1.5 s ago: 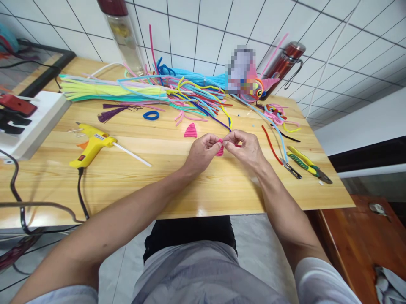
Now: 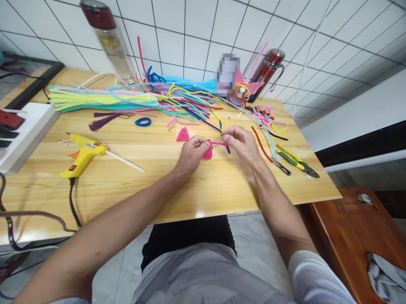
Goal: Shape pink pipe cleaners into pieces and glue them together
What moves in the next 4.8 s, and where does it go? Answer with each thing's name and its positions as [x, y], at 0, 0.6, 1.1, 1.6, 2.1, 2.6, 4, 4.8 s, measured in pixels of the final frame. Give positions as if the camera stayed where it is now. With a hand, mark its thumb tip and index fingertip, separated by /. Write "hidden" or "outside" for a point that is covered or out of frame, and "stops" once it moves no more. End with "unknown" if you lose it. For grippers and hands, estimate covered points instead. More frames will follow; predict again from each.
pink woven pipe cleaner piece with a long tail: [209, 150] [210, 152] [213, 154] [215, 156] [213, 149] [212, 145] [213, 149] [214, 152]
left hand: [213, 143]/[208, 146] [215, 144]/[210, 147] [219, 145]/[213, 149] [222, 148]/[216, 151] [214, 144]/[212, 149] [212, 143]/[213, 147] [217, 143]/[211, 144] [220, 146]/[215, 146]
right hand: [223, 137]/[221, 138] [216, 143]/[218, 146] [215, 145]/[218, 147] [216, 144]/[223, 143] [214, 143]/[216, 145] [214, 142]/[215, 146] [214, 141]/[217, 144] [219, 145]/[221, 146]

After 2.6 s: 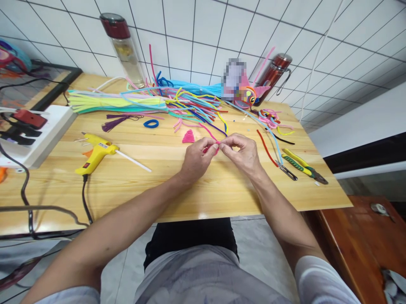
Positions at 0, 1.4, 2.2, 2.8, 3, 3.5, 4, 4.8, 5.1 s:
left hand: [217, 145]/[217, 149] [222, 146]/[216, 146] [225, 149]/[219, 149] [219, 146]/[216, 147] [219, 146]/[215, 147] [221, 146]/[217, 147] [220, 147]/[212, 145] [221, 144]/[215, 149] [220, 144]/[216, 150]

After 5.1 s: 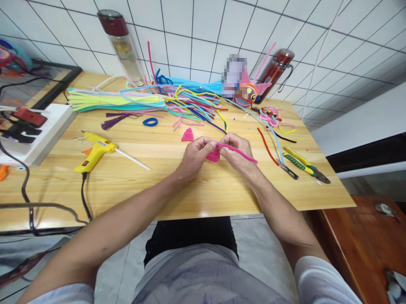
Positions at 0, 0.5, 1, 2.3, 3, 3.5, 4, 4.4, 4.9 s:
pink woven pipe cleaner piece with a long tail: [214, 153] [217, 149] [214, 143] [207, 146] [203, 142] [206, 145] [203, 144] [205, 146] [209, 150]
right hand: [218, 148]/[222, 149] [219, 141]/[224, 145] [217, 141]/[221, 144] [217, 146]/[215, 145] [219, 142]/[218, 141] [215, 145]/[219, 143] [213, 144]/[219, 146] stops

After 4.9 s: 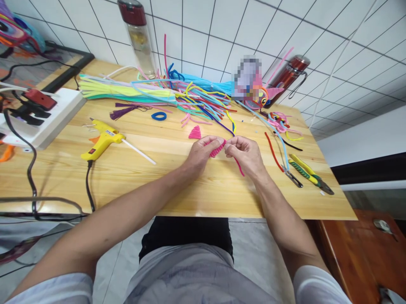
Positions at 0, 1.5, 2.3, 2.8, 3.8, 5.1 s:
left hand: [225, 139]/[222, 143] [229, 140]/[223, 149] [223, 151]/[222, 146] [220, 147]/[221, 146] [228, 144]/[222, 147] [221, 149]/[221, 151]

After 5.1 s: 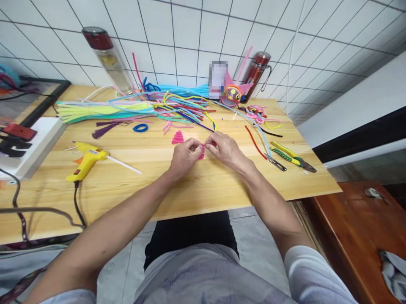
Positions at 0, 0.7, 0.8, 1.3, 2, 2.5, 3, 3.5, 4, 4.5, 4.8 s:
pink woven pipe cleaner piece with a long tail: [202, 152] [203, 148] [205, 148] [201, 149] [199, 148] [198, 148] [189, 143] [198, 145] [199, 146] [198, 148] [201, 151]
yellow and green pliers: [294, 160] [294, 160] [294, 160] [285, 155] [294, 160] [335, 128] [242, 163] [233, 152] [222, 149] [218, 150] [217, 149]
left hand: [202, 148]/[202, 150] [202, 149]/[202, 151] [201, 149]/[202, 150] [199, 140]/[198, 141] [199, 140]/[197, 142] [197, 141]/[196, 141] [187, 131]/[185, 134] [195, 133]/[191, 136] [198, 135]/[194, 134] [197, 137]/[195, 138] [201, 139]/[198, 139]
right hand: [208, 145]/[205, 147] [205, 146]/[205, 148] [207, 147]/[207, 149] [288, 155]/[289, 157] [299, 162]/[296, 163] [321, 148]/[319, 142] [239, 180]/[231, 168] [233, 163]/[236, 144] [227, 161]/[230, 141] [222, 161]/[224, 142] [223, 161]/[224, 145]

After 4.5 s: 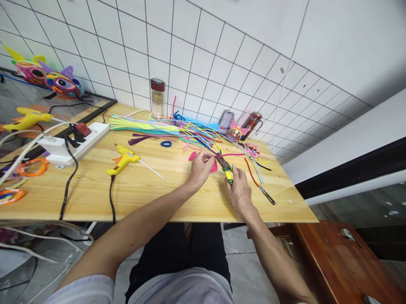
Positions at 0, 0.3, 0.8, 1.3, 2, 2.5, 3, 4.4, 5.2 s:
pink woven pipe cleaner piece with a long tail: [214, 165] [216, 168] [223, 166] [225, 170] [224, 172] [224, 173] [223, 172] [218, 169] [216, 164]
yellow and green pliers: [226, 170] [226, 169] [228, 170] [228, 168] [227, 168] [228, 168] [226, 169] [224, 167] [247, 161]
left hand: [215, 157]/[213, 158] [217, 159]/[215, 159] [222, 161]/[219, 160] [225, 165]/[221, 162] [223, 165]/[222, 163] [223, 167]/[223, 164] [221, 167]/[221, 164] [216, 163]/[214, 163] [214, 158]/[211, 159]
right hand: [228, 180]/[231, 165] [229, 180]/[230, 167] [227, 180]/[224, 173] [226, 180]/[224, 172] [225, 178]/[223, 172] [227, 179]/[225, 174] [226, 179]/[226, 174] [228, 175]/[229, 163] [246, 168]/[246, 169]

